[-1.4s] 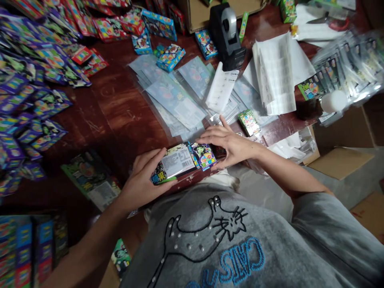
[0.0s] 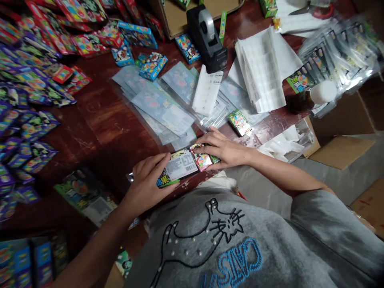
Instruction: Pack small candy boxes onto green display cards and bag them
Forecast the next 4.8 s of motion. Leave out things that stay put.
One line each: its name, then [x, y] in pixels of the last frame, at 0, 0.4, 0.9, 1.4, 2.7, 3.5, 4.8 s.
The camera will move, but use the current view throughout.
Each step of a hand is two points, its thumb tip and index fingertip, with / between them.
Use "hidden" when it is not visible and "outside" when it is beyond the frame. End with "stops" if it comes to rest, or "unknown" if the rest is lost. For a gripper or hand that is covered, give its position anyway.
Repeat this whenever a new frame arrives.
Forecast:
green display card in clear bag: [178, 167] [180, 163] [181, 161] [178, 162] [164, 163] [160, 159] [160, 145]
red candy box: [202, 159] [199, 154] [196, 152] hidden hidden hidden hidden
green candy box: [214, 158] [212, 153] [206, 146] [205, 150] hidden hidden hidden
white sticker label sheet: [207, 90] [207, 90] [207, 90] [207, 90] [207, 90] [207, 90] [189, 104]
left hand: [177, 178]/[173, 154] [178, 176]/[173, 152] [179, 174]/[175, 149] [178, 175]/[169, 146] [158, 150]/[155, 142] [158, 141]/[161, 143] [166, 82]/[167, 91]
right hand: [206, 171]/[194, 153] [212, 173]/[197, 139] [210, 162]/[199, 136] [213, 163]/[193, 136] [175, 146]/[175, 138] [169, 136]/[176, 141] [177, 66]/[183, 78]

